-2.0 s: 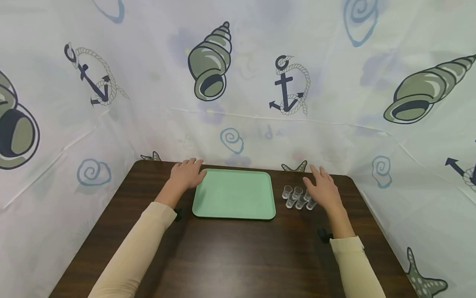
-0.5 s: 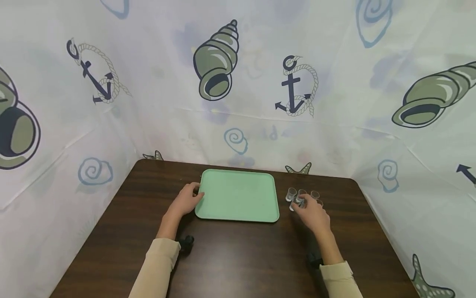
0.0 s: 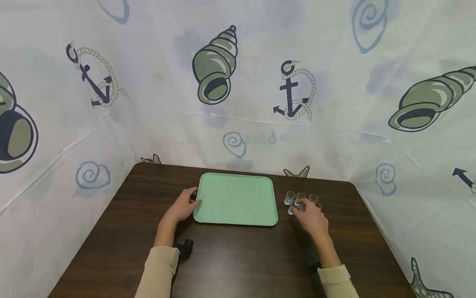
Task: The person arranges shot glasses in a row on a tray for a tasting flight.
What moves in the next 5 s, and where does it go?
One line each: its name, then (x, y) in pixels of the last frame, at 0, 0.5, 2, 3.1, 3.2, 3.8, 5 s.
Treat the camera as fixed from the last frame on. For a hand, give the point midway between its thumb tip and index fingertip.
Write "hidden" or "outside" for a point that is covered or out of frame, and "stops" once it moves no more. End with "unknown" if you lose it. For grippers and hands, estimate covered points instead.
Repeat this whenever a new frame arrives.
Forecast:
clear shot glass: (293, 208) (291, 209) (286, 205) (270, 200) (266, 199) (249, 200) (224, 198)
right hand: (288, 205) (285, 206) (280, 201) (263, 195) (260, 195) (242, 193) (216, 193)

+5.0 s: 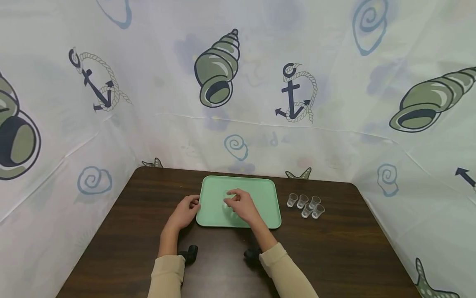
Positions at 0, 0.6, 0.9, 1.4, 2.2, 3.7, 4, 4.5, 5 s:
clear shot glass: (227, 201) (219, 199) (215, 200) (213, 198) stops
right hand: (219, 196) (211, 195) (208, 196) (204, 195) (204, 195) (249, 190) (257, 191) (274, 193) (283, 197)

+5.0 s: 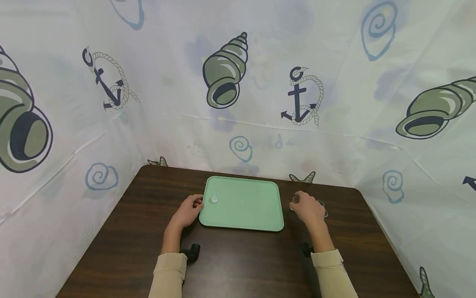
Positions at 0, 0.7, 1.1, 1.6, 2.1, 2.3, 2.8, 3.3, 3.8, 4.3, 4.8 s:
clear shot glass: (295, 202) (294, 203) (293, 203) (292, 203) (290, 200) (288, 200) (283, 197) (272, 198) (262, 198) (252, 199) (243, 198)
right hand: (286, 199) (288, 200) (287, 201) (286, 201) (284, 198) (282, 197) (277, 193) (266, 192) (257, 193) (247, 193) (237, 192)

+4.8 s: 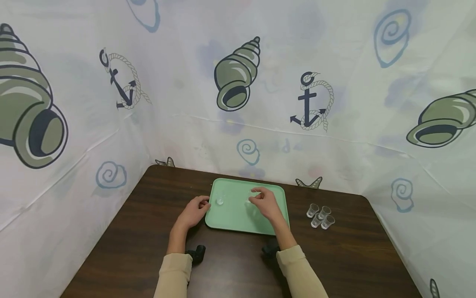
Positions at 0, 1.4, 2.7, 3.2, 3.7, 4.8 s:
clear shot glass: (250, 200) (234, 201) (231, 199) stops
right hand: (244, 194) (227, 197) (224, 200) (234, 201) (249, 200) (300, 201)

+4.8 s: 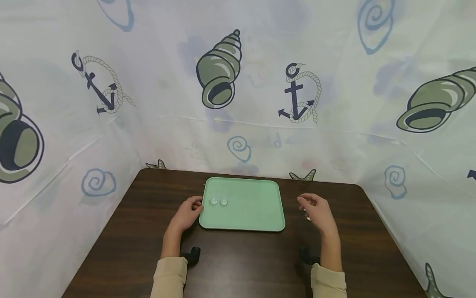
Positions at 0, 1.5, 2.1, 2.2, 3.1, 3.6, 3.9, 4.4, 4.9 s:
clear shot glass: (309, 217) (309, 217) (310, 214) (310, 214) (309, 215) (309, 215) (310, 213) (306, 209) (296, 204)
right hand: (292, 197) (308, 208) (306, 208) (306, 208) (304, 212) (302, 213) (303, 211) (299, 205) (289, 199)

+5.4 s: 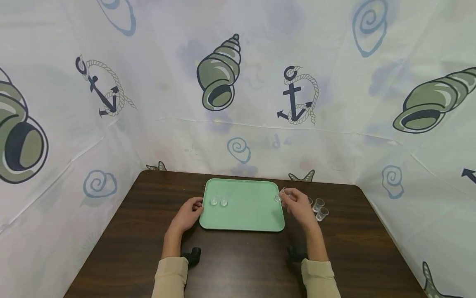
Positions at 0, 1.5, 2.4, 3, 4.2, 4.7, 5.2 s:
clear shot glass: (280, 196) (243, 201) (235, 201) stops
right hand: (274, 193) (235, 196) (227, 197) (225, 198) (238, 200) (257, 196) (284, 193)

